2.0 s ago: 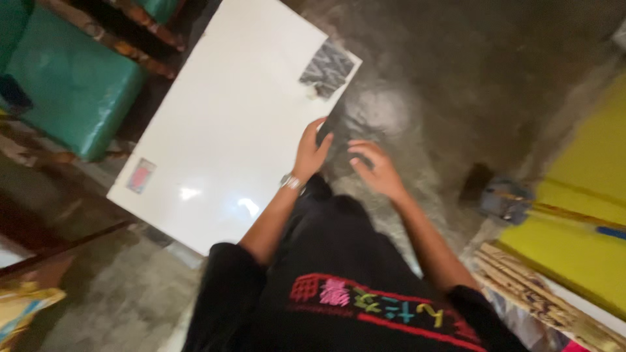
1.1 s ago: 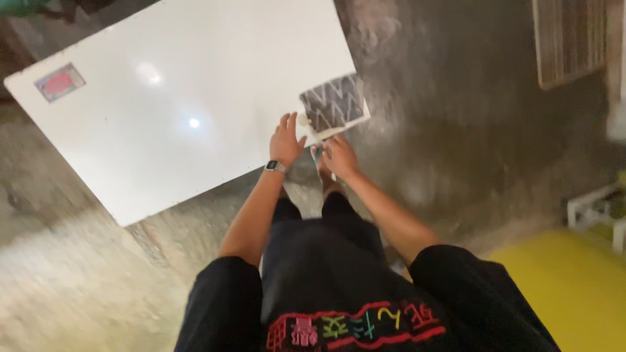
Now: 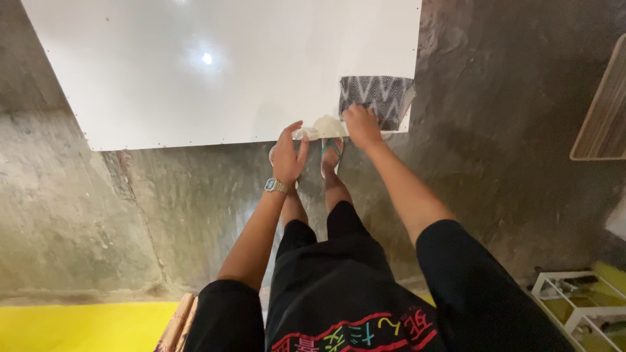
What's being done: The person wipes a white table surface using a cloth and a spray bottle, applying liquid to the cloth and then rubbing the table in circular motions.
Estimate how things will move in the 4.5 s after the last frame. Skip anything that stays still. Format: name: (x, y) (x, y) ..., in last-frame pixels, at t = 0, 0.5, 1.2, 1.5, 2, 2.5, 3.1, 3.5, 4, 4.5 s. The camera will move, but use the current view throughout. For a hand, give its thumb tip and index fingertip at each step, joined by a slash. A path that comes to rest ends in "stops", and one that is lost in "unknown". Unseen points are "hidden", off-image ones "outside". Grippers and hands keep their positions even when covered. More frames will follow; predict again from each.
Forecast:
gray zigzag-patterned cloth: (377, 101) outside outside outside outside outside (259, 301) (262, 319) outside (283, 340)
small clear spray bottle: (305, 134) (261, 303) outside outside outside outside (171, 312) (188, 330) outside (208, 341)
left hand: (305, 138)/(298, 125) (314, 167)/(314, 146) (280, 197)/(278, 189) (276, 196)/(281, 188) (289, 198)/(294, 190) (289, 197)/(290, 191) (243, 165)/(228, 134) (258, 172)/(254, 145) (274, 219)/(260, 204) (268, 177)/(261, 149)
right hand: (348, 120)/(347, 118) (335, 153)/(330, 147) (297, 186)/(289, 179) (294, 185)/(290, 161) (302, 167)/(295, 150) (298, 172)/(292, 160) (316, 126)/(302, 114) (340, 134)/(311, 119) (310, 215)/(306, 141) (315, 203)/(274, 154)

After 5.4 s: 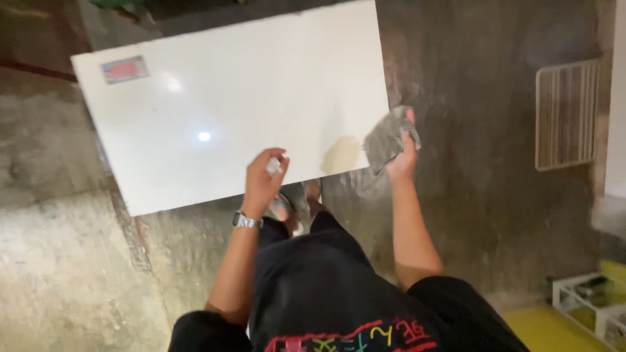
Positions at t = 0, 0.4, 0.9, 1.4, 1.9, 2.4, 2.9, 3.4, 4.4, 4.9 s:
gray zigzag-patterned cloth: (388, 140) (373, 153) (298, 84) (121, 131) (97, 200) (203, 141) (373, 113) (370, 115) (362, 112) (313, 92)
small clear spray bottle: (274, 166) (276, 179) (156, 185) (102, 209) (71, 235) (159, 190) (243, 160) (266, 161) (249, 160) (184, 179)
left hand: (287, 159)/(282, 152) (282, 177)/(281, 167) (162, 175)/(160, 173) (103, 195)/(105, 195) (77, 219)/(75, 219) (171, 176)/(169, 175) (256, 151)/(253, 149) (276, 155)/(275, 152) (259, 154)/(257, 150) (193, 173)/(190, 169)
right hand: (405, 133)/(409, 113) (352, 155)/(364, 137) (275, 85)/(280, 62) (108, 152)/(80, 144) (97, 173)/(90, 178) (226, 127)/(212, 109) (374, 109)/(383, 90) (343, 122)/(342, 96) (337, 112)/(344, 92) (290, 92)/(296, 73)

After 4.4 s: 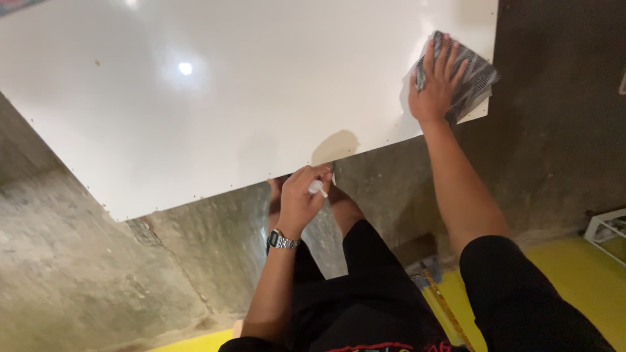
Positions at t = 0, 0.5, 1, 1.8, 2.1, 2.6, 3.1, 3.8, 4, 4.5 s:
gray zigzag-patterned cloth: (457, 76) (393, 49) (126, 142) (457, 100) (445, 69) (183, 105) (93, 226) (137, 216) (183, 199) (234, 191)
small clear spray bottle: (316, 187) (228, 218) (132, 266) (208, 197) (223, 184) (148, 227) (79, 296) (109, 262) (160, 222) (242, 184)
left hand: (329, 177)/(326, 171) (239, 207)/(233, 204) (136, 248)/(134, 247) (217, 188)/(204, 177) (231, 178)/(221, 167) (153, 215)/(143, 210) (85, 279)/(75, 281) (123, 255)/(101, 246) (166, 228)/(154, 207) (241, 193)/(233, 180)
right hand: (414, 72)/(432, 39) (350, 44)/(365, 11) (105, 178)/(73, 165) (472, 88)/(481, 58) (406, 64)/(426, 30) (152, 131)/(125, 110) (99, 194)/(72, 192) (177, 204)/(160, 189) (222, 187)/(214, 180) (259, 191)/(256, 181)

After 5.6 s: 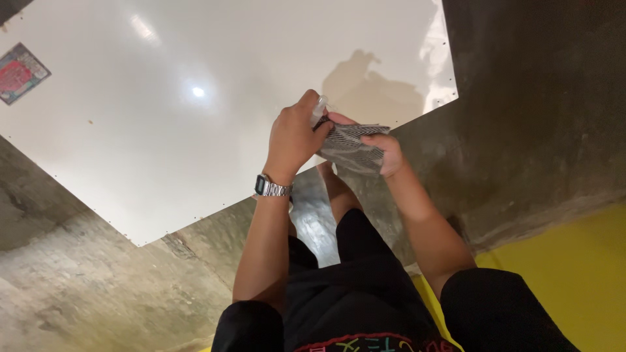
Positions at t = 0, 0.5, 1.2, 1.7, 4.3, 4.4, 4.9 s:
gray zigzag-patterned cloth: (352, 147) (400, 125) (443, 32) (145, 133) hidden (146, 146) (156, 164)
small clear spray bottle: (319, 110) (292, 117) (224, 193) (137, 256) (157, 228) (151, 233) (157, 245)
left hand: (331, 123)/(317, 105) (316, 115)/(306, 108) (238, 184)/(231, 182) (146, 245)/(140, 248) (166, 224)/(141, 215) (160, 231)/(137, 223) (164, 239)/(145, 228)
right hand: (368, 138)/(336, 120) (431, 123)/(420, 88) (404, 25)/outside (126, 161)/(93, 150) unknown

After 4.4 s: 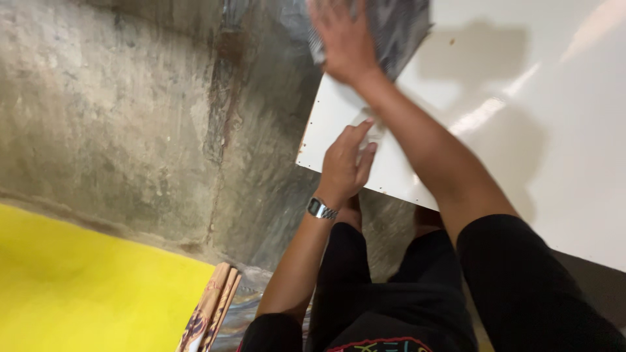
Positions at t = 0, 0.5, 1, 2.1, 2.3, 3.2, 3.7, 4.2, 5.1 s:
gray zigzag-patterned cloth: (381, 29) (425, 74) (442, 172) outside outside outside outside (623, 273) (616, 217)
small clear spray bottle: (368, 140) (362, 157) (399, 143) (600, 231) (581, 236) (624, 258) outside (601, 264) (580, 239)
left hand: (373, 145)/(370, 119) (371, 157)/(372, 132) (430, 152)/(422, 123) (609, 237)/(620, 222) (589, 242)/(595, 230) outside outside (603, 268)/(609, 262) (583, 244)/(587, 238)
right hand: (326, 54)/(321, 10) (408, 77)/(417, 37) (452, 191)/(453, 119) (587, 197)/outside (582, 194)/outside outside outside outside/(623, 267) (585, 191)/outside

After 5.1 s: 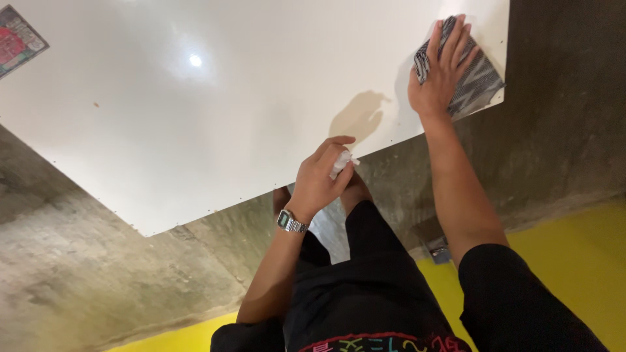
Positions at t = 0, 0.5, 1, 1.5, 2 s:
gray zigzag-patterned cloth: (460, 70) (472, 43) (178, 126) (264, 63) outside
small clear spray bottle: (341, 163) (294, 186) (168, 236) (155, 229) (172, 183)
left hand: (351, 164)/(347, 158) (302, 181)/(298, 177) (175, 228)/(165, 222) (159, 224)/(148, 221) (179, 187)/(161, 173)
right hand: (420, 67)/(440, 26) (431, 25)/outside (160, 157)/(124, 144) (231, 60)/(217, 31) outside

